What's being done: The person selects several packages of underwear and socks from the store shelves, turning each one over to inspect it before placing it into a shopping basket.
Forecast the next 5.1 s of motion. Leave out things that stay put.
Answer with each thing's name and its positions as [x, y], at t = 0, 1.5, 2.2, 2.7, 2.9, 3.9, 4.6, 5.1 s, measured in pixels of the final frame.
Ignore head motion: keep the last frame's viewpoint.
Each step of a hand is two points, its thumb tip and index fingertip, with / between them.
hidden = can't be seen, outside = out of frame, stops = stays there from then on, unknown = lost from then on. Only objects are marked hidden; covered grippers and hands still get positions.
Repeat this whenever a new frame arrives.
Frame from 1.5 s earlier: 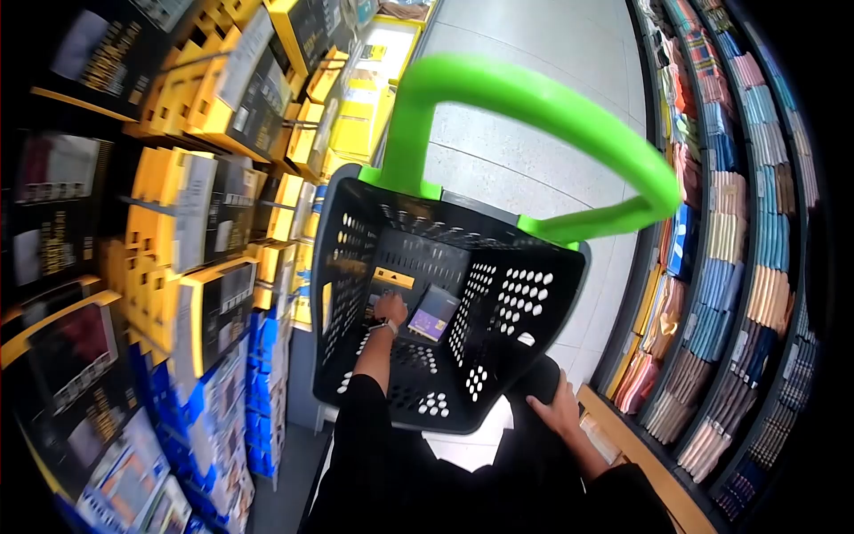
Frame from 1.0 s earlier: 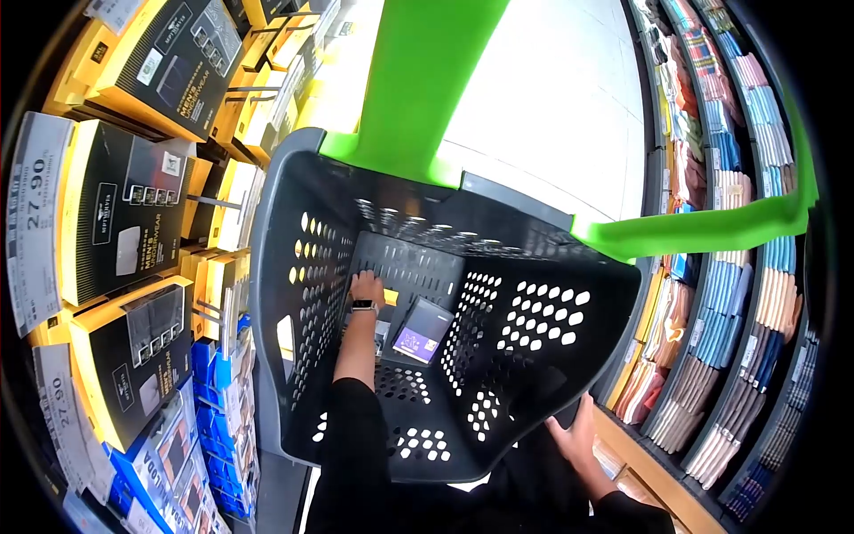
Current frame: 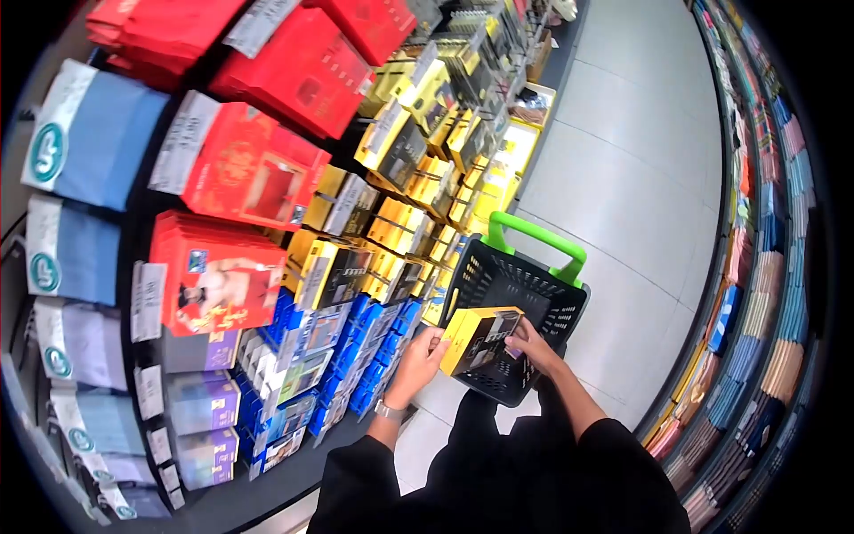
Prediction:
yellow and black underwear box: [480, 340] [402, 233] [395, 226] hidden hidden hidden hidden hidden
left hand: [447, 341]/[443, 338] [342, 243]/[346, 233] [347, 249]/[346, 232] [380, 281]/[377, 263] [421, 305]/[419, 285] [505, 352]/[504, 351] [519, 342]/[508, 338] [519, 344]/[516, 339]
right hand: [508, 341]/[511, 315] [422, 248]/[412, 241] [412, 233]/[400, 238] [392, 242]/[383, 248] [396, 256]/[393, 255] [556, 407]/[584, 388] [558, 384]/[579, 369] [560, 388]/[580, 374]

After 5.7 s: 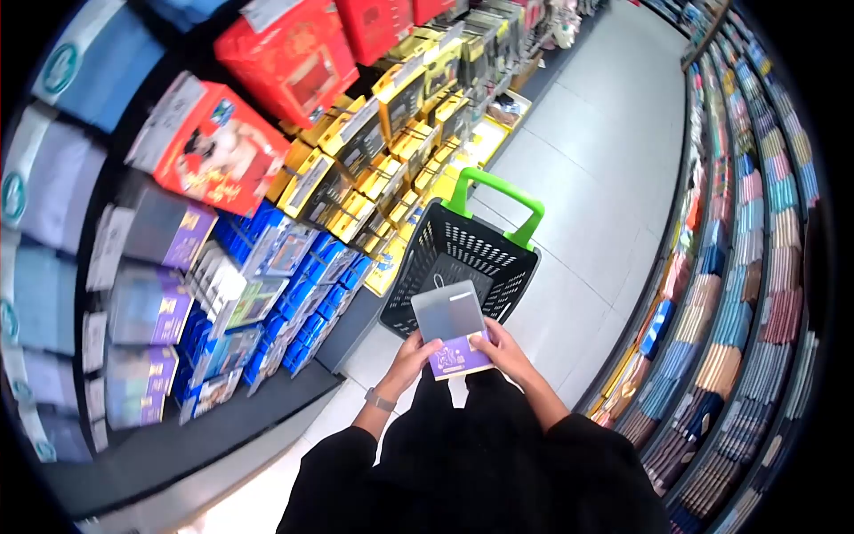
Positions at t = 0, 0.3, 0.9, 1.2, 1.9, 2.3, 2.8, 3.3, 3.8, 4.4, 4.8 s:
grey and purple underwear pack: [451, 330] [440, 358] [321, 418] [268, 408] [243, 379] [226, 331] [194, 283] [195, 275] [176, 266] [182, 259] [171, 240]
left hand: [440, 339]/[441, 324] [406, 349]/[414, 336] [282, 427]/[281, 408] [231, 412]/[232, 394] [227, 410]/[233, 380] [235, 391]/[247, 372] [281, 376]/[290, 368] [105, 291]/[119, 285] [83, 298]/[101, 285] [95, 296]/[113, 294] [134, 311]/[145, 299]
right hand: [473, 337]/[473, 320] [465, 360]/[459, 341] [359, 424]/[353, 403] [297, 422]/[295, 398] [264, 404]/[265, 381] [248, 353]/[251, 333] [224, 291]/[222, 269] [226, 281]/[222, 259] [207, 273]/[203, 252] [203, 263]/[202, 242] [237, 262]/[237, 234]

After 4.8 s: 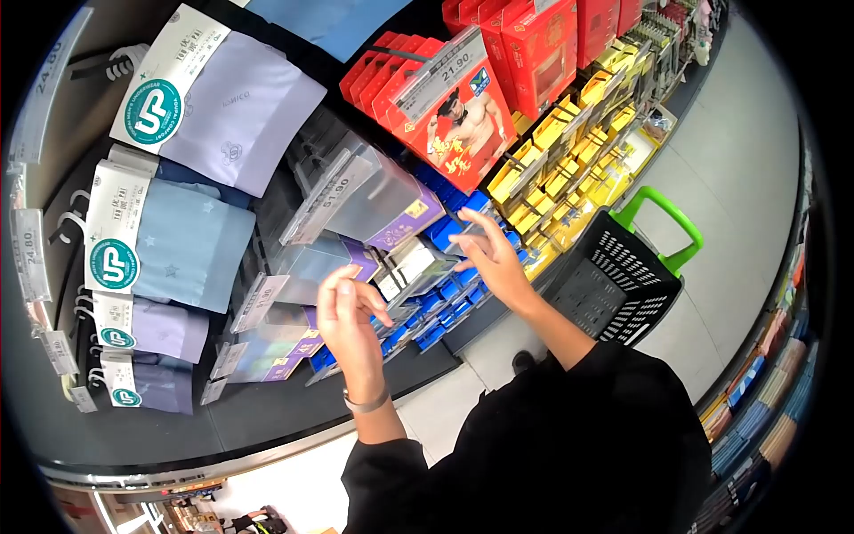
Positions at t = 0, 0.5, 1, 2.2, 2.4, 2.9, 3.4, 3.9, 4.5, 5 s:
black shopping basket with green handle: [614, 283] [614, 283] [614, 283] [639, 315] [648, 326] [648, 336] [632, 362] [601, 372] [577, 362] [562, 351]
left hand: [341, 280]/[355, 268] [487, 393]/[497, 394] [514, 396]/[520, 395] [594, 422]/[592, 416] [571, 431]/[569, 425] [581, 452]/[588, 436] [588, 448]/[586, 441] [560, 480]/[558, 477] [538, 465]/[535, 461] [501, 441]/[499, 436]
right hand: [465, 242]/[465, 213] [536, 351]/[529, 349] [645, 292]/[644, 288] [729, 346]/[729, 350] [716, 395]/[714, 400] [645, 422]/[638, 419] [606, 474]/[614, 462] [584, 482]/[588, 477] [563, 469]/[568, 463] [529, 451]/[534, 447]

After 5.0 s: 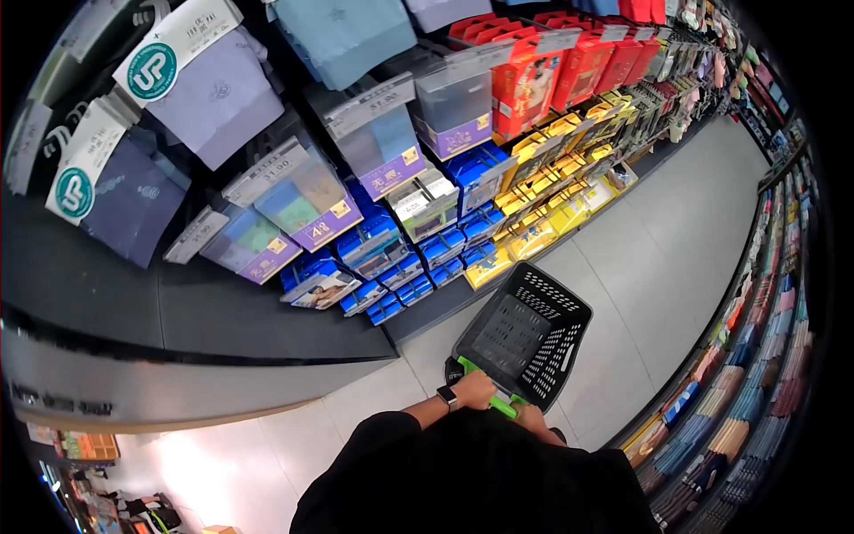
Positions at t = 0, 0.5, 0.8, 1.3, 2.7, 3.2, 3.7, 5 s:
black shopping basket with green handle: [524, 334] [519, 328] [531, 322] [564, 316] [647, 258] [648, 237] [623, 260] [551, 319]
left hand: [485, 399]/[482, 394] [482, 399]/[478, 395] [486, 385]/[483, 381] [509, 348]/[510, 344] [608, 278]/[605, 271] [616, 262]/[615, 257] [589, 289]/[589, 284] [530, 380]/[527, 375]
right hand: [507, 417]/[510, 413] [491, 419]/[499, 416] [493, 406]/[504, 404] [512, 373]/[521, 375] [609, 293]/[611, 302] [619, 284]/[620, 289] [597, 313]/[600, 314] [537, 394]/[545, 393]

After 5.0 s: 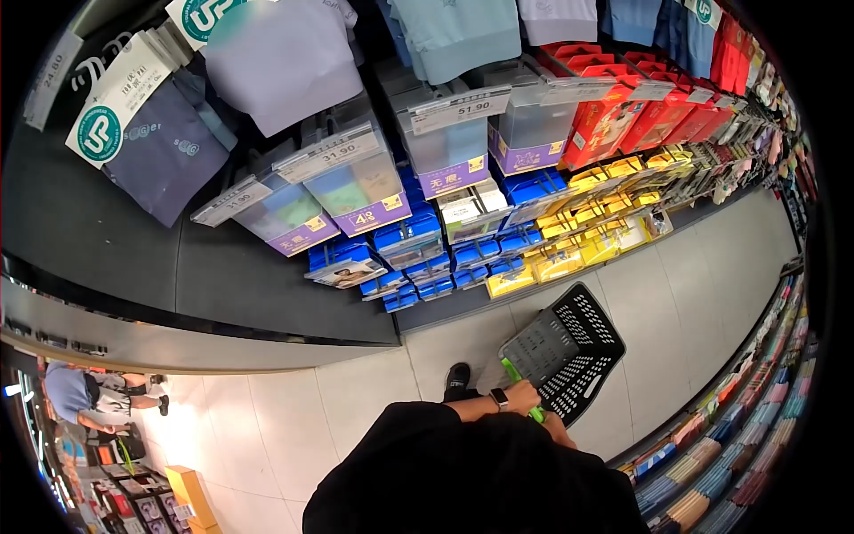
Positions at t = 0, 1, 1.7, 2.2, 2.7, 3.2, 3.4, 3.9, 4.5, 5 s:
black shopping basket with green handle: [563, 354] [583, 363] [585, 364] [585, 363] [586, 365] [592, 365] [598, 368] [725, 409] stops
white and green underwear box: [478, 223] [478, 223] [478, 223] [477, 223] [480, 231] [492, 259] [504, 290] [572, 339] [576, 338] [579, 362]
left hand: [528, 407]/[527, 402] [528, 410]/[530, 404] [470, 258]/[453, 242] [471, 242]/[446, 226] [474, 240]/[463, 229] [475, 266]/[473, 254] [487, 292]/[486, 280] [559, 331]/[561, 319] [559, 334]/[562, 322] [567, 342]/[583, 322]
right hand: [530, 422]/[538, 422] [527, 422]/[532, 420] [527, 421]/[531, 419] [528, 422]/[534, 417] [527, 422]/[533, 417] [527, 422]/[533, 415] [529, 423]/[535, 415] [595, 371]/[589, 358] [597, 372]/[588, 367] [585, 366]/[563, 365]

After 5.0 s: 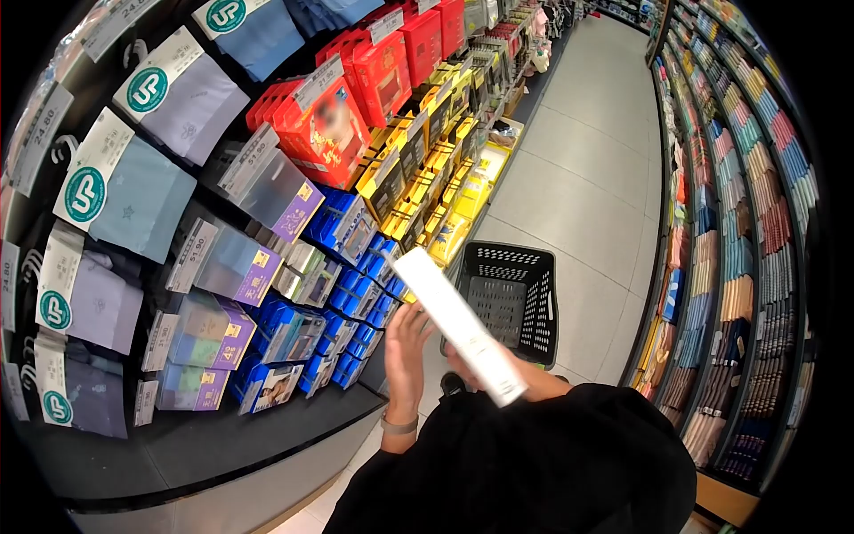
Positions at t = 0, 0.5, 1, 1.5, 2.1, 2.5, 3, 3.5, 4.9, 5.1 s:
white and green underwear box: [458, 326] [440, 327] [432, 325] [433, 320] [450, 304] [449, 305] [449, 303] [450, 302] [464, 354] [465, 361]
left hand: [388, 338]/[410, 304] [415, 342]/[405, 324] [390, 339]/[395, 321] [384, 339]/[397, 318] [422, 344]/[424, 325] [421, 345]/[420, 323] unknown
right hand: [462, 326]/[441, 341] [484, 319]/[466, 331] [481, 337]/[473, 340] [483, 332]/[470, 332] [499, 322]/[482, 319] unknown

